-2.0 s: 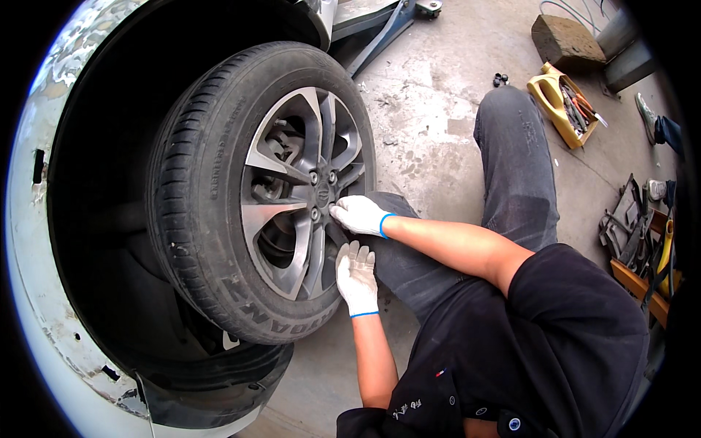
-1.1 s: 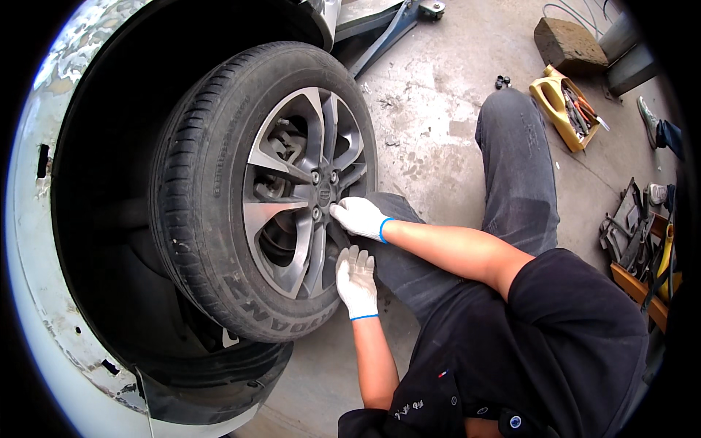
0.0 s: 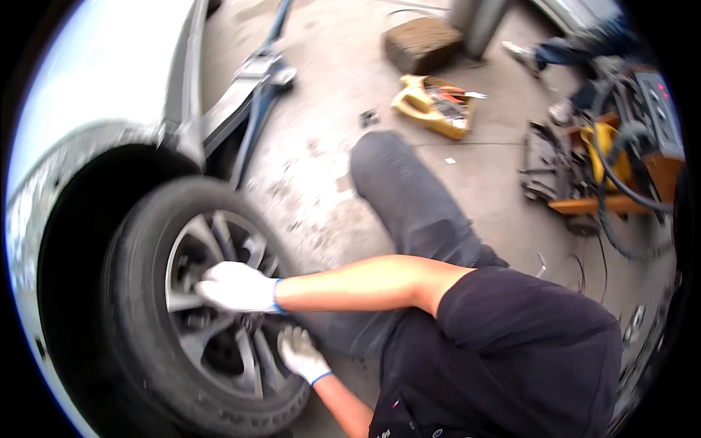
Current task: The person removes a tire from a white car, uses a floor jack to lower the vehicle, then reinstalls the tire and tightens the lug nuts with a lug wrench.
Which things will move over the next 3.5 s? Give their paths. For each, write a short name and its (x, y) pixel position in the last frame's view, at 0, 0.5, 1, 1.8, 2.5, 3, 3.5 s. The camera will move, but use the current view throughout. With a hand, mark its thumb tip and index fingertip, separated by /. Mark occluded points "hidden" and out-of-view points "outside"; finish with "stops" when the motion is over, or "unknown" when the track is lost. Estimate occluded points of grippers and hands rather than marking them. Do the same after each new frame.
L-shaped steel lug wrench: (541, 266) (522, 299) (515, 310) (495, 210) (337, 218) (331, 266) (320, 276)
left hand: (283, 343)/(283, 334) (275, 335)/(282, 335) (278, 339)/(282, 339) (294, 335)/(293, 335) (326, 197)/(343, 182) (298, 247)/(308, 243) (306, 250)/(313, 245)
right hand: (209, 286)/(214, 288) (490, 163)/(492, 168) (492, 318)/(499, 323) (484, 238)/(484, 237) (441, 142)/(438, 138) (492, 150)/(484, 154) (474, 163)/(463, 156)

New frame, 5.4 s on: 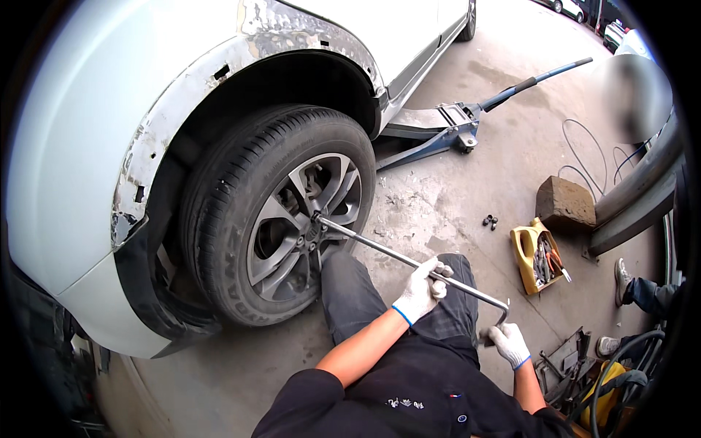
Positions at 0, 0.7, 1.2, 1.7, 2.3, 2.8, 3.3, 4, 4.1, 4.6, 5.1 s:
left hand: (434, 261)/(439, 268) (443, 267)/(448, 280) (437, 265)/(442, 273) (438, 267)/(443, 277) (436, 271)/(442, 282) (437, 271)/(444, 282) (442, 272)/(447, 283) (446, 271)/(451, 284) (445, 272)/(451, 284) (444, 267)/(452, 278) (429, 262)/(435, 274)
right hand: (496, 331)/(490, 334) (524, 311)/(499, 320) (543, 305)/(511, 310) (501, 319)/(500, 314) (499, 328)/(504, 314) (518, 310)/(517, 287) (506, 323)/(500, 327) (516, 289)/(524, 275) (510, 312)/(516, 283) (496, 317)/(494, 326) (508, 310)/(496, 316)

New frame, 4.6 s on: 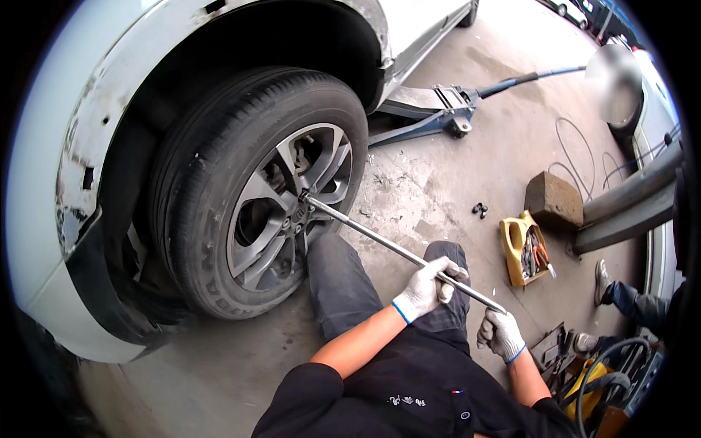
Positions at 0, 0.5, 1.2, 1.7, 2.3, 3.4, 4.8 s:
L-shaped steel lug wrench: (407, 255) (404, 253) (412, 260) (412, 271) (403, 259) (410, 259) (410, 263)
left hand: (442, 259)/(451, 271) (426, 252)/(433, 265) (416, 250)/(423, 262) (435, 270)/(439, 280) (425, 258)/(431, 267) (459, 268)/(462, 279) (446, 267)/(453, 276)
right hand: (489, 312)/(486, 320) (503, 306)/(490, 311) (486, 321)/(490, 314) (491, 335)/(493, 328) (486, 321)/(488, 313) (494, 337)/(481, 331) (512, 310)/(503, 293)

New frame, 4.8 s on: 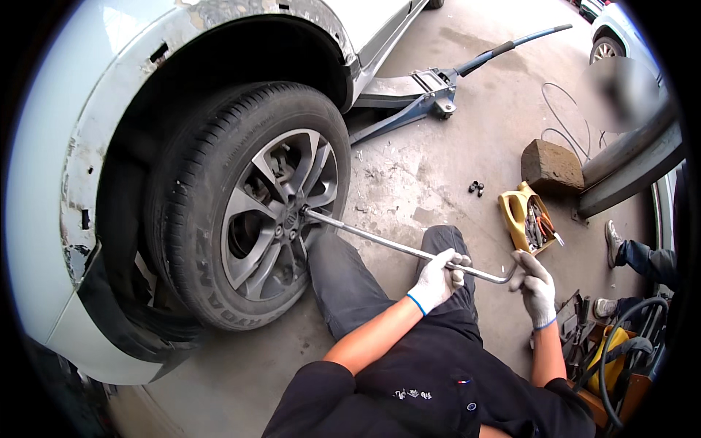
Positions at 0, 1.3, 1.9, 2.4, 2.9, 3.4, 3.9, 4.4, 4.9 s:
L-shaped steel lug wrench: (410, 251) (406, 245) (404, 250) (405, 245) (403, 248) (400, 244) (401, 243) (401, 273) (391, 282)
left hand: (448, 250)/(455, 258) (445, 244)/(451, 252) (441, 251)/(447, 260) (431, 240)/(437, 250) (428, 243)/(432, 253) (409, 235)/(416, 243) (410, 235)/(417, 241) (417, 267)/(424, 274) (396, 271)/(402, 278)
right hand: (520, 286)/(509, 269) (493, 299)/(499, 286) (504, 270)/(497, 279) (511, 252)/(512, 256) (497, 284)/(502, 280) (488, 270)/(494, 271) (489, 277)/(491, 282) (497, 307)/(500, 310) (489, 311)/(498, 311)

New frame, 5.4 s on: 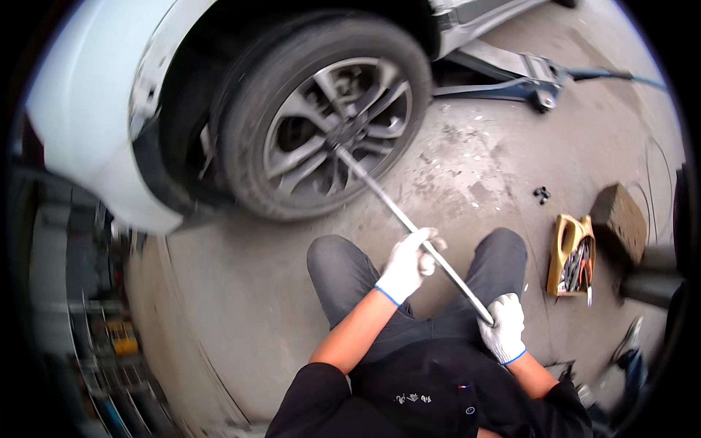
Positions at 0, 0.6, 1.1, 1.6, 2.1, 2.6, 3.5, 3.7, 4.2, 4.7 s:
L-shaped steel lug wrench: (414, 230) (421, 221) (430, 228) (420, 226) (417, 234) (423, 237) (425, 239) (430, 241) (426, 227) (422, 225)
left hand: (424, 232)/(432, 235) (441, 232)/(450, 234) (449, 252)/(458, 256) (434, 240)/(444, 243) (463, 269)/(470, 276) (454, 250)/(460, 257) (449, 244)/(456, 253) stops
right hand: (483, 314)/(492, 318) (496, 306)/(503, 311) (480, 334)/(475, 334) (481, 326)/(481, 320) (472, 326)/(488, 304) (470, 336)/(459, 315) (480, 329)/(473, 308) (475, 339)/(463, 323) (468, 331)/(456, 312) (472, 327)/(459, 306)

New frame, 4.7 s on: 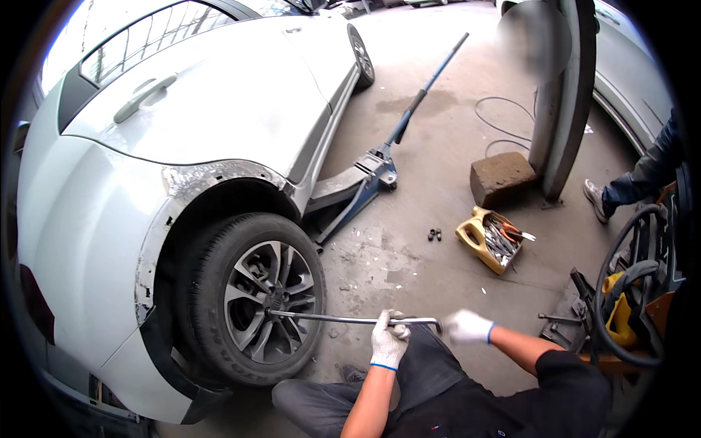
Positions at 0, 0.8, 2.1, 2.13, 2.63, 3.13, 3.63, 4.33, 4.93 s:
L-shaped steel lug wrench: (355, 320) (354, 326) (365, 331) (364, 331) (359, 330) (364, 330) (362, 325) stops
left hand: (383, 314)/(391, 315) (388, 318)/(396, 319) (359, 323)/(368, 324) (358, 322)/(367, 323) (352, 320)/(361, 323) (415, 321)/(421, 324) (406, 317)/(413, 319) (401, 316)/(408, 317) (402, 318)/(407, 319)
right hand: (450, 342)/(429, 342) (437, 302)/(436, 307) (440, 333)/(440, 333) (439, 333)/(440, 332) (432, 330)/(433, 328) (450, 329)/(435, 329) (457, 339)/(441, 340) (453, 339)/(434, 337) (452, 329)/(432, 322)

